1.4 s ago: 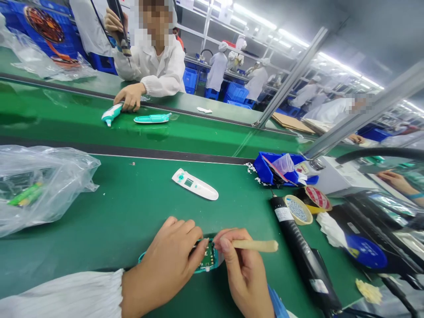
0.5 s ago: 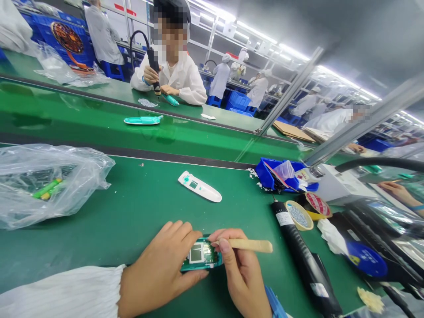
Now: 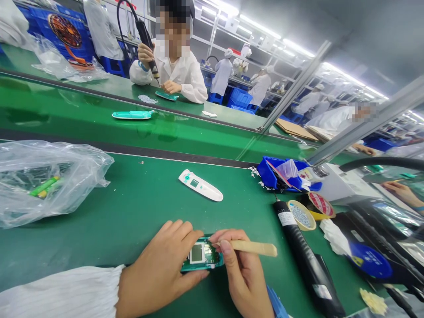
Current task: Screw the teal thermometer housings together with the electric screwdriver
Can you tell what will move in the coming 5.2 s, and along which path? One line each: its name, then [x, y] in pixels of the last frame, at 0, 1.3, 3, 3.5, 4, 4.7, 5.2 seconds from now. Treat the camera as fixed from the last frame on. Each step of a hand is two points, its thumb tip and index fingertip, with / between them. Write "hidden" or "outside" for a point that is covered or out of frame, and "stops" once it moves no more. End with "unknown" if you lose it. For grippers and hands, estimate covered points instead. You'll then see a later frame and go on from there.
teal thermometer housing with circuit board: [199, 254] [199, 260] hidden [376, 267] [362, 254] [377, 264] outside
white thermometer front cover: [201, 185] [201, 185] hidden hidden outside outside outside
wooden-handled pick tool: [246, 247] [255, 222] hidden [266, 232] stops
left hand: [207, 267]/[206, 247] [195, 267]/[198, 250] unknown
right hand: [225, 240]/[216, 242] [254, 228]/[252, 213] unknown

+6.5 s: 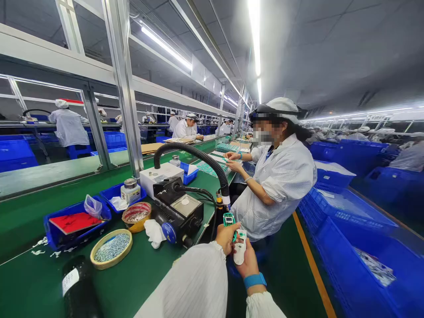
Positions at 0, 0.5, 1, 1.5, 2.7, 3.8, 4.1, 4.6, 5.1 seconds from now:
teal thermometer housing with circuit board: [230, 224] [213, 297] outside hidden hidden hidden hidden hidden hidden
left hand: [238, 220]/[239, 224] outside outside unknown

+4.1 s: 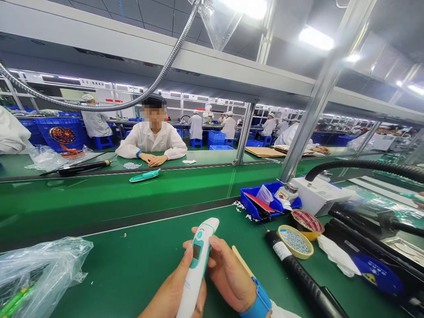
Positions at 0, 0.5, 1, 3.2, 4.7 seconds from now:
teal thermometer housing with circuit board: [204, 262] [206, 264] [204, 268] [221, 258] [221, 271]
black electric screwdriver: [305, 278] [305, 278] [305, 278] [390, 238] outside
left hand: [192, 240]/[201, 299] [195, 244]/[197, 307] [194, 243]/[201, 302] [244, 265]/[239, 268] [245, 270]/[237, 275]
right hand: [210, 234]/[195, 232] [211, 238]/[195, 230] [211, 239]/[197, 231] [366, 219]/[368, 220] outside/[353, 292]

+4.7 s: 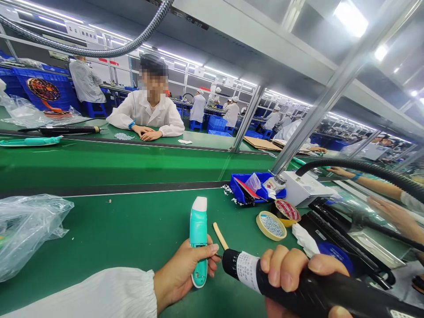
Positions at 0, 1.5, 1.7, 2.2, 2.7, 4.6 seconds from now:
teal thermometer housing with circuit board: [199, 241] [204, 246] [203, 248] [204, 236] [206, 236] [193, 232]
black electric screwdriver: [315, 290] [305, 276] [354, 293] [323, 220] [345, 232] hidden
left hand: [221, 243]/[213, 246] [211, 225]/[217, 249] [211, 227]/[217, 245] [223, 243]/[213, 245] [226, 244]/[213, 248] [211, 229]/[205, 234]
right hand: [351, 306]/[318, 269] [295, 268]/[279, 252] [379, 288]/[342, 257] [317, 203]/[321, 205] [325, 207]/[331, 209] unknown

